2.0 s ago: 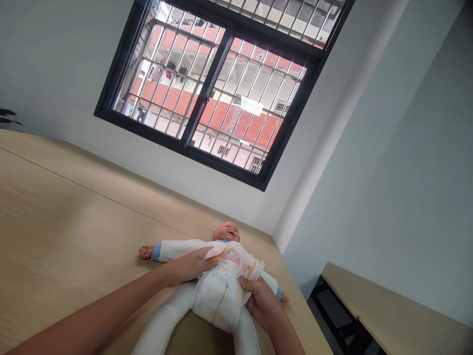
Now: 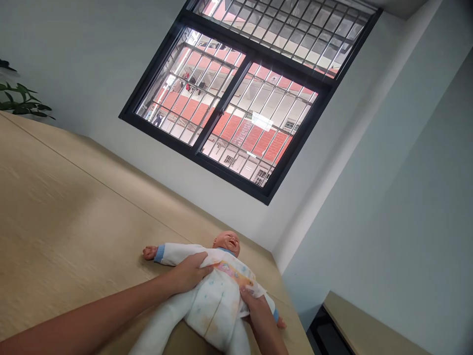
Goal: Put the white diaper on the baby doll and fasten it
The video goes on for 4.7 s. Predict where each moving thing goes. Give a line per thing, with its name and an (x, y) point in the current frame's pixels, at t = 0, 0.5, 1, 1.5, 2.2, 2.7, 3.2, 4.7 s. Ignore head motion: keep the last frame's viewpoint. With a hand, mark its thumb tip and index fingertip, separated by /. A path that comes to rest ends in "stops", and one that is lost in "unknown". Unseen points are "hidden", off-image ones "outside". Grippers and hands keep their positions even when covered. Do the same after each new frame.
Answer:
white printed diaper: (219, 300) (219, 301) (221, 309) (218, 309) (216, 304) (216, 299) (216, 308) (210, 310)
left hand: (217, 265)/(215, 268) (207, 262)/(203, 266) (235, 298)/(232, 301) (228, 297)/(227, 295) (229, 297)/(227, 298) (231, 296)/(235, 296) (245, 320)/(241, 328) (241, 324)/(234, 324)

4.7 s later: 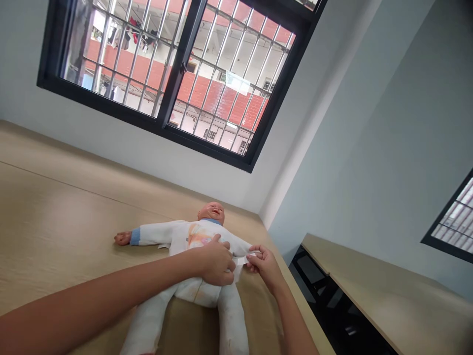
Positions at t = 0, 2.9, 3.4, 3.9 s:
white printed diaper: (202, 273) (209, 263) (205, 264) (204, 262)
left hand: (231, 276)/(225, 278) (180, 252)/(190, 243) unknown
right hand: (245, 254)/(249, 253) (219, 251)/(216, 252) stops

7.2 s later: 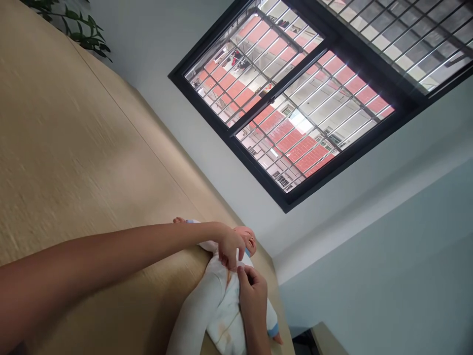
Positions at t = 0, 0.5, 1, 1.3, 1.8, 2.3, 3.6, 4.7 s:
right hand: (240, 265)/(234, 274) (245, 268)/(241, 280) (242, 279)/(245, 290) (266, 281)/(267, 295) (244, 279)/(245, 296) (247, 289)/(251, 303) (251, 325)/(253, 316) (245, 303)/(253, 316)

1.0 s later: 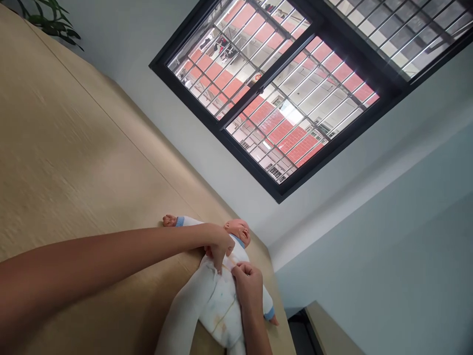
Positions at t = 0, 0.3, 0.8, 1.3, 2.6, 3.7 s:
right hand: (236, 270)/(239, 281) (259, 270)/(261, 283) (239, 270)/(240, 285) (241, 279)/(246, 292) (246, 312)/(248, 303) (240, 292)/(248, 303)

